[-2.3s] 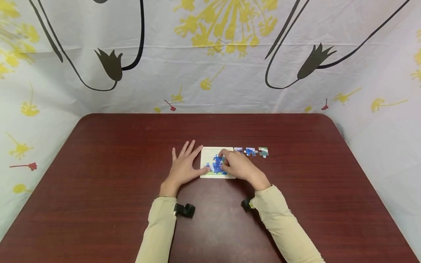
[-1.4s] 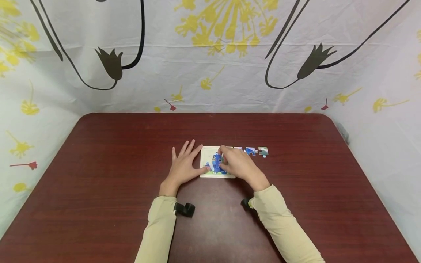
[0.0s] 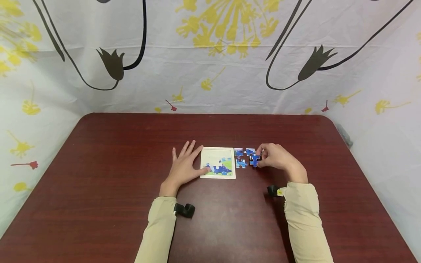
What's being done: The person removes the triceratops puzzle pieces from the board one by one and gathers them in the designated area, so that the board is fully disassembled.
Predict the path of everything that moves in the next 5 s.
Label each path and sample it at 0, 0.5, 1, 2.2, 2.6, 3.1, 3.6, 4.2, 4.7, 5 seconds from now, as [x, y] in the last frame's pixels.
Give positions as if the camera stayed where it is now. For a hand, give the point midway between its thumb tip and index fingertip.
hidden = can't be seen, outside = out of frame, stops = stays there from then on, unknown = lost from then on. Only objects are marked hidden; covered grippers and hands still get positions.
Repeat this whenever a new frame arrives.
light green and pale blue edge puzzle piece: [227, 162] [227, 162] [227, 162] [227, 162] [226, 162] [226, 162] [226, 161] [226, 160] [237, 156] [245, 153]
right hand: [262, 160] [261, 164] [260, 163] [245, 161] [233, 162] [232, 162] [232, 162] [234, 161] [246, 157] [253, 154]

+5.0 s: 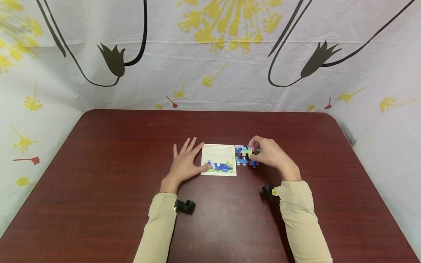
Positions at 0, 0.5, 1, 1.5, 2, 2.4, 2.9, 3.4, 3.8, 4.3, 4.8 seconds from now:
light green and pale blue edge puzzle piece: [247, 150] [258, 147] [270, 153] [269, 158] [267, 161] stops
right hand: [255, 152] [265, 149] [279, 154] [278, 160] [275, 162] [275, 162] [268, 154] [221, 165] [214, 168] stops

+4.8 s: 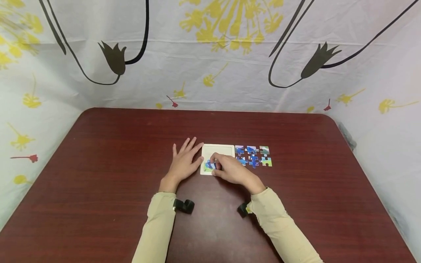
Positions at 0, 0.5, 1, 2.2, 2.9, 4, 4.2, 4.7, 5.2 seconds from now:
green corner puzzle piece with blue top: [209, 166] [209, 165] [208, 166] [231, 157] [246, 172] stops
right hand: [215, 167] [215, 168] [215, 168] [239, 158] [253, 173] [251, 175] [250, 175] [251, 171] [234, 170]

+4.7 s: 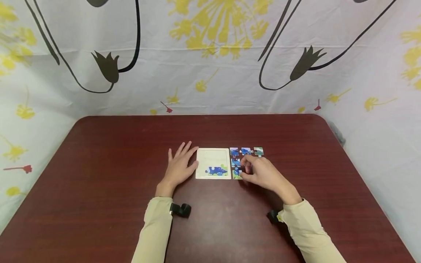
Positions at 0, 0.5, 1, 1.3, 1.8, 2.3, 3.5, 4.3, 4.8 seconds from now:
blue puzzle piece with green edge: [213, 171] [213, 171] [213, 171] [213, 171] [213, 171] [213, 171] [211, 169] [228, 160] [252, 172]
right hand: [245, 171] [228, 171] [222, 170] [223, 169] [223, 169] [223, 169] [221, 169] [238, 160] [262, 172]

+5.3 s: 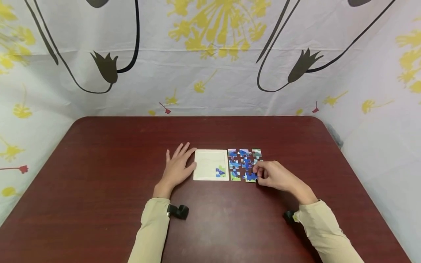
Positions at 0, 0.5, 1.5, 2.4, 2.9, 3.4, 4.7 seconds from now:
green corner puzzle piece with blue tail: [221, 172] [221, 172] [221, 172] [221, 172] [220, 172] [220, 171] [242, 162]
right hand: [259, 177] [260, 176] [259, 176] [238, 173] [225, 175] [225, 173] [247, 164]

